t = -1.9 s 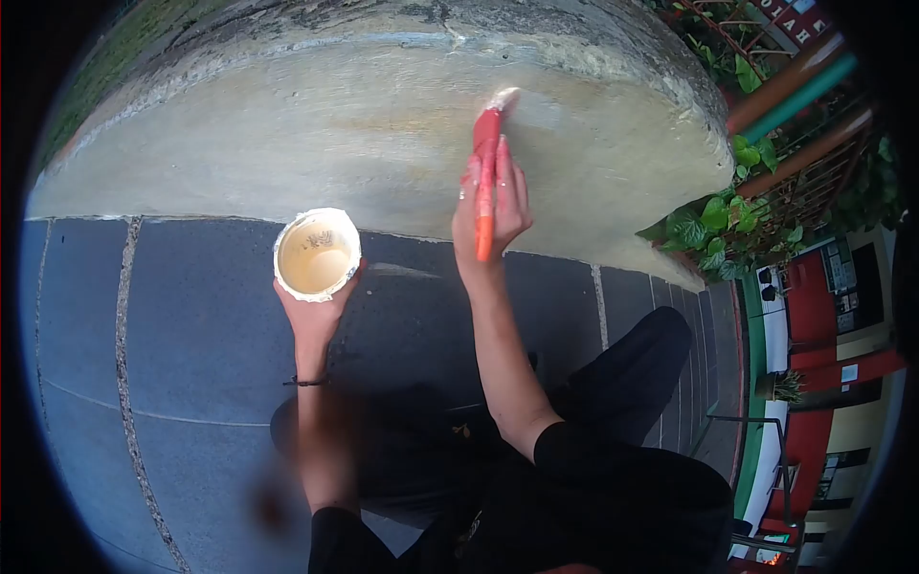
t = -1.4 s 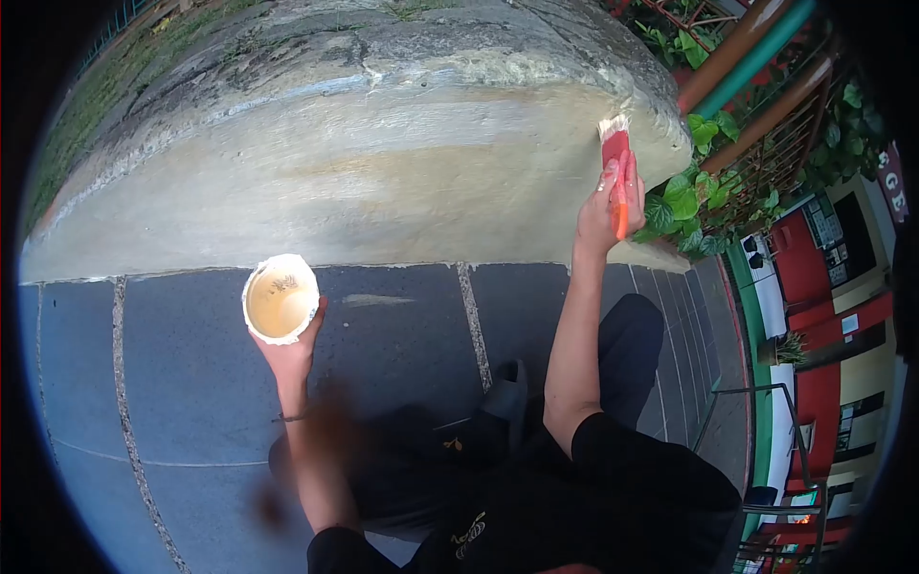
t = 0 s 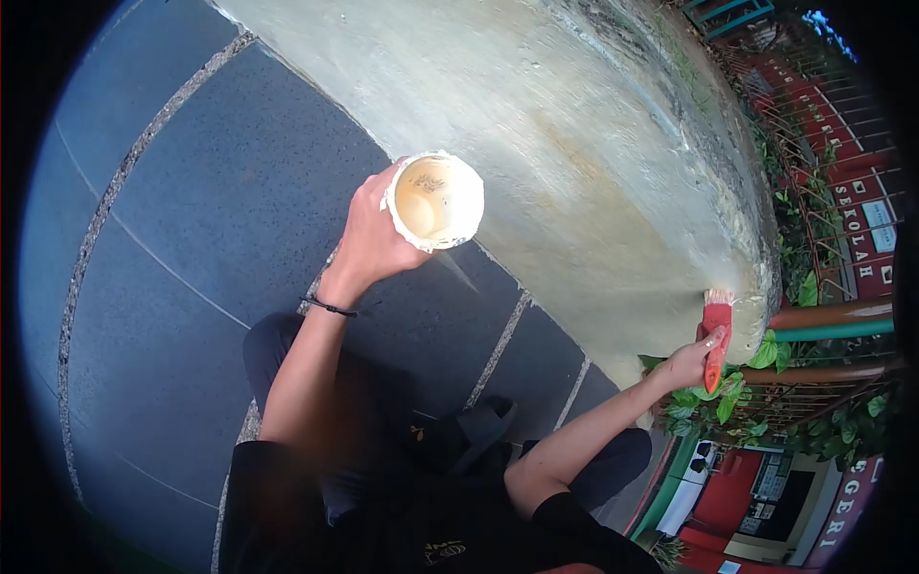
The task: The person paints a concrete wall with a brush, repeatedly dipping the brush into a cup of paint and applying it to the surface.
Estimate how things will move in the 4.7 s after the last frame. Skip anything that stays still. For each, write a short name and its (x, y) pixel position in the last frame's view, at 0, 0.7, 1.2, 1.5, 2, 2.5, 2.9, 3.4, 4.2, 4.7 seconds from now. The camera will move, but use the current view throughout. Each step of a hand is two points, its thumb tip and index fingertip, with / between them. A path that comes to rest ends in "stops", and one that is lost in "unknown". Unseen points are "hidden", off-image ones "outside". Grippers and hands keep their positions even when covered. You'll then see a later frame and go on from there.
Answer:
plastic cup of cream paint: (435, 201) (342, 140) (315, 136) (316, 134) (282, 130) (303, 130) (307, 133) (334, 149) (442, 268) (503, 324)
red and orange paintbrush: (717, 329) (678, 246) (422, 14) (644, 214) outside (626, 255) (595, 196) (559, 196) (694, 346) (661, 332)
left hand: (447, 229)/(435, 170) (376, 151)/(335, 117) (353, 141)/(307, 117) (359, 137)/(315, 118) (327, 125)/(284, 111) (351, 130)/(314, 112) (356, 135)/(319, 116) (377, 154)/(350, 130) (463, 285)/(451, 252) (514, 346)/(513, 310)
right hand: (724, 326)/(726, 323) (683, 247)/(695, 244) (411, 8)/outside (629, 206)/(654, 200) (358, 1)/outside (620, 251)/(643, 249) (589, 203)/(615, 188) (540, 203)/(584, 186) (699, 348)/(700, 342) (671, 330)/(668, 316)

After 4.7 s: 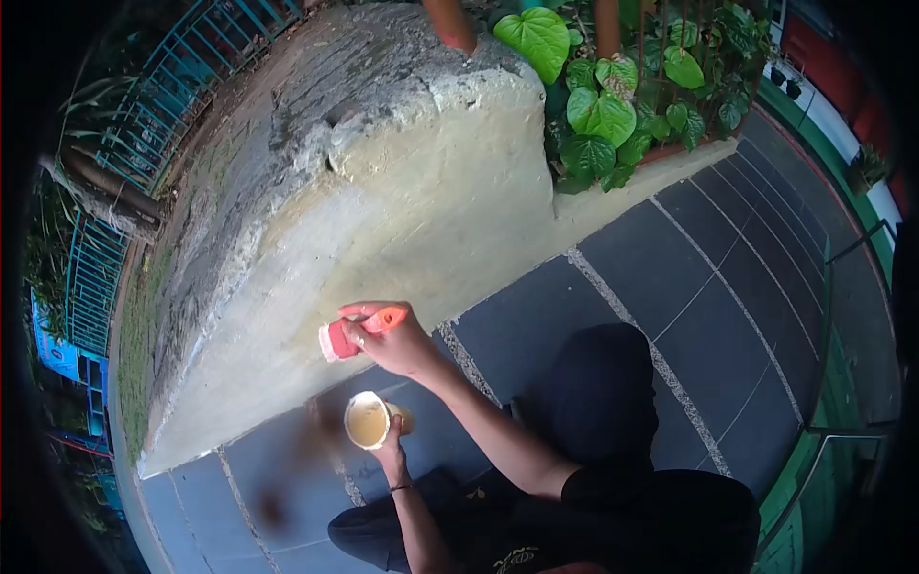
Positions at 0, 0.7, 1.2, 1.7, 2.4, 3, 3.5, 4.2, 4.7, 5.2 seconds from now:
plastic cup of cream paint: (372, 420) (349, 410) (327, 430) (329, 437) (336, 415) (339, 409) (344, 409) (348, 408) (347, 409) (357, 407)
red and orange paintbrush: (352, 334) (343, 391) (297, 431) (297, 439) (311, 414) (439, 270) (440, 165) (368, 202) (378, 181) (409, 185)
left hand: (398, 416)/(375, 402) (366, 416)/(339, 395) (344, 427)/(307, 415) (344, 428)/(304, 420) (353, 415)/(315, 404) (358, 410)/(325, 394) (365, 407)/(331, 393) (369, 407)/(337, 391) (365, 407)/(335, 393) (378, 408)/(349, 393)
right hand: (347, 326)/(343, 315) (338, 393)/(336, 370) (298, 437)/(288, 418) (294, 453)/(304, 440) (294, 412)/(316, 408) (458, 254)/(435, 265) (431, 163)/(451, 143) (357, 203)/(359, 178) (360, 183)/(371, 163) (397, 180)/(409, 165)

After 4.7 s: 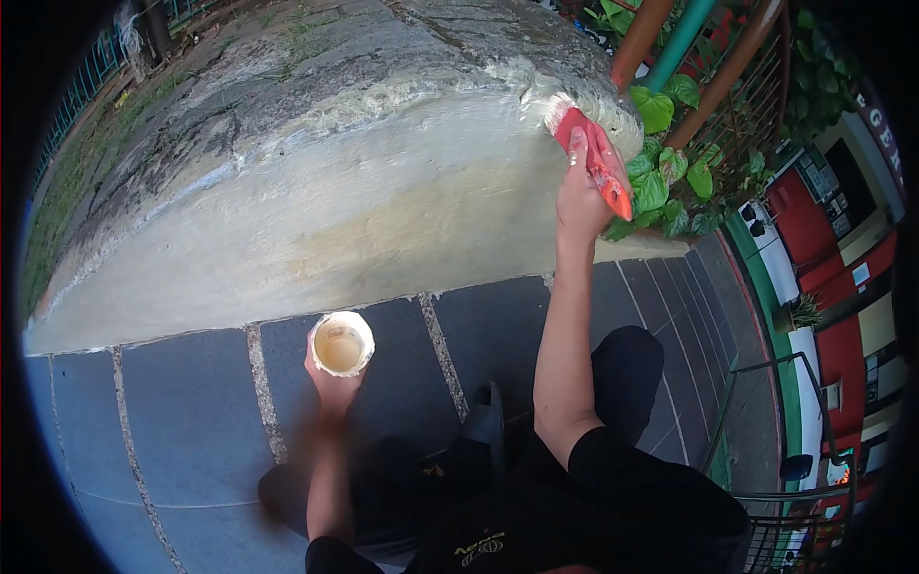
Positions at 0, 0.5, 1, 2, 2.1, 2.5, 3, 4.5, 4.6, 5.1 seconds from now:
plastic cup of cream paint: (342, 344) (345, 347) (359, 348) (369, 340) (374, 339) (378, 339) (379, 340) (341, 353) (343, 347) (280, 343)
red and orange paintbrush: (580, 141) (567, 156) (509, 159) (661, 171) (640, 167) (646, 161) (587, 161) (573, 177) (635, 188) (334, 248)
left hand: (366, 348)/(334, 321) (370, 355)/(340, 328) (385, 358)/(351, 331) (394, 351)/(357, 323) (405, 352)/(371, 320) (405, 352)/(373, 321) (409, 353)/(372, 323) (367, 369)/(342, 337) (372, 363)/(338, 322) (312, 345)/(271, 324)
right hand: (568, 132)/(579, 124) (566, 147)/(572, 142) (494, 152)/(514, 131) (660, 161)/(663, 160) (638, 161)/(644, 155) (654, 155)/(653, 151) (575, 154)/(586, 139) (577, 171)/(575, 170) (639, 181)/(638, 183) (337, 253)/(341, 226)

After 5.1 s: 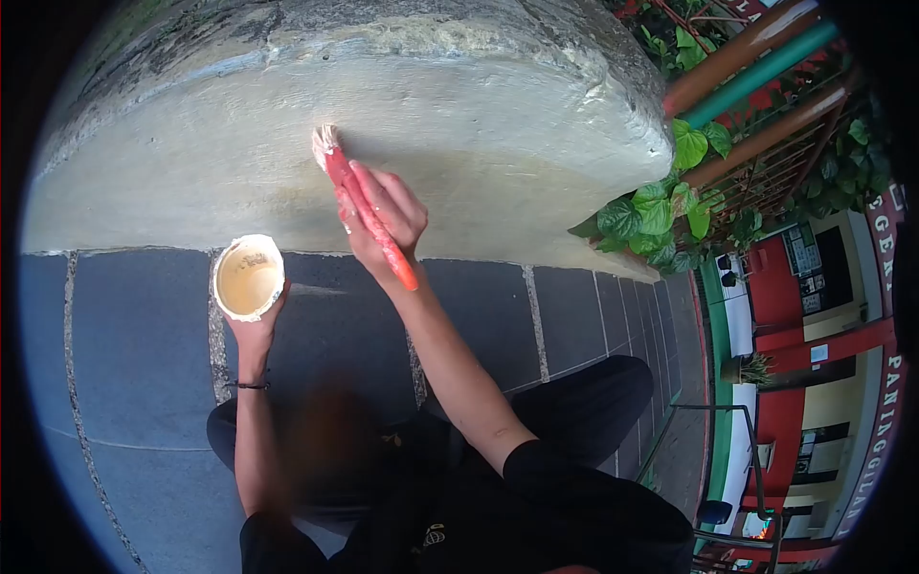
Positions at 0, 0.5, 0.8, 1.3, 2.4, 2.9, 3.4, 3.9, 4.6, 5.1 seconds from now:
plastic cup of cream paint: (250, 278) (309, 277) (310, 286) (345, 300) (341, 305) (340, 302) (341, 300) (329, 297) (337, 308) (324, 367)
red and orange paintbrush: (349, 184) (532, 198) (372, 252) (424, 260) (353, 307) (352, 299) (342, 284) (464, 272) (606, 226) (617, 222)
left hand: (284, 288)/(244, 254) (336, 299)/(308, 250) (336, 309)/(309, 257) (366, 323)/(348, 272) (360, 317)/(335, 275) (357, 314)/(332, 273) (355, 310)/(332, 271) (349, 307)/(325, 266) (365, 322)/(332, 283) (359, 373)/(309, 342)
right hand: (349, 190)/(366, 161) (528, 194)/(543, 189) (367, 241)/(377, 227) (445, 249)/(432, 237) (342, 309)/(349, 295) (344, 300)/(349, 286) (325, 280)/(348, 282) (499, 246)/(481, 282) (611, 230)/(607, 228) (611, 222)/(626, 219)

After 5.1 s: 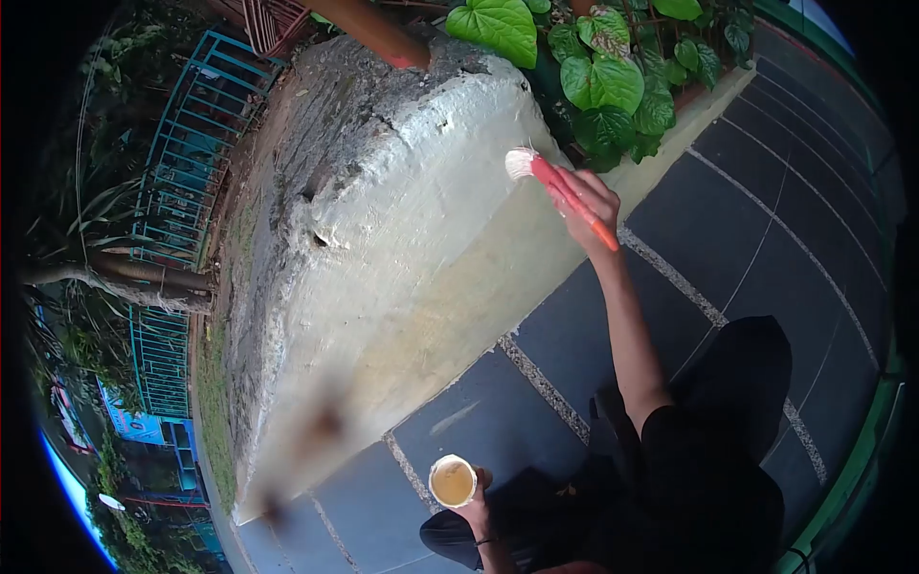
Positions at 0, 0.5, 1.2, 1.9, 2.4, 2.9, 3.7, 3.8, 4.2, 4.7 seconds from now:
plastic cup of cream paint: (455, 481) (457, 483) (460, 487) (393, 474) (386, 472) (372, 498) (375, 487) (379, 479) (392, 482) (406, 473)
red and orange paintbrush: (554, 182) (544, 193) (425, 330) (363, 428) (370, 402) (450, 328) (523, 277) (524, 282) (396, 435) (524, 285)
right hand: (551, 191)/(557, 169) (534, 200)/(539, 177) (435, 326)/(428, 308) (366, 429)/(354, 419) (369, 403)/(361, 392) (442, 334)/(447, 320) (507, 282)/(516, 266) (506, 283)/(516, 268) (399, 436)/(388, 428) (510, 289)/(522, 269)

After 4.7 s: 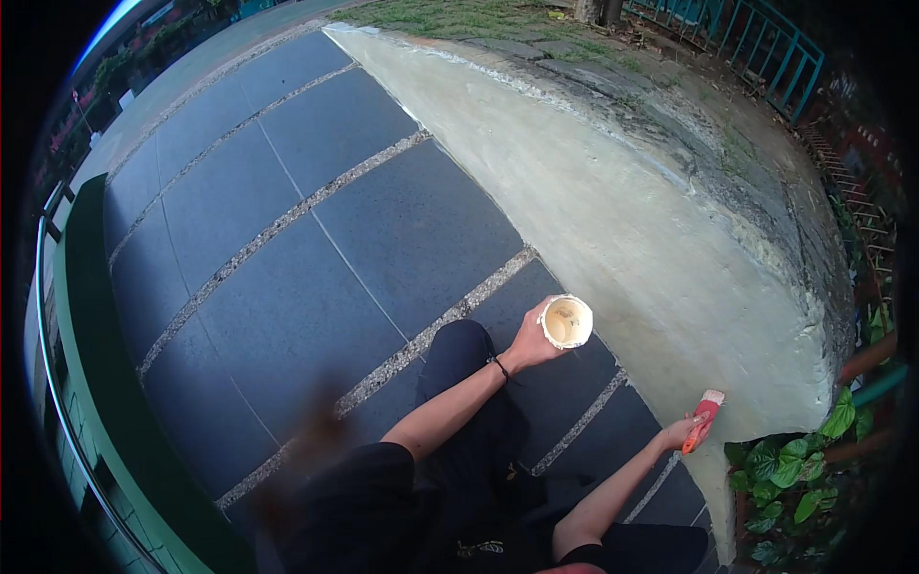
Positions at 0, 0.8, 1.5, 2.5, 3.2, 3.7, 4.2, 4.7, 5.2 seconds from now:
plastic cup of cream paint: (566, 321) (612, 349) (606, 346) (583, 349) (584, 336) (594, 329) (549, 274) (518, 252) (522, 248)
red and orange paintbrush: (704, 418) (641, 346) (657, 333) (744, 454) (704, 379) (735, 430) (709, 388) (604, 286) (674, 353)
left hand: (579, 341)/(573, 301) (615, 366)/(625, 331) (608, 364)/(618, 326) (589, 369)/(592, 335) (592, 357)/(593, 320) (605, 348)/(602, 314) (571, 287)/(555, 262) (546, 260)/(526, 239) (548, 253)/(522, 234)
right hand: (706, 410)/(711, 415) (647, 336)/(644, 340) (654, 309)/(666, 342) (743, 456)/(748, 455) (696, 382)/(712, 382) (733, 428)/(743, 428) (704, 393)/(711, 390) (597, 286)/(614, 280) (673, 351)/(682, 351)

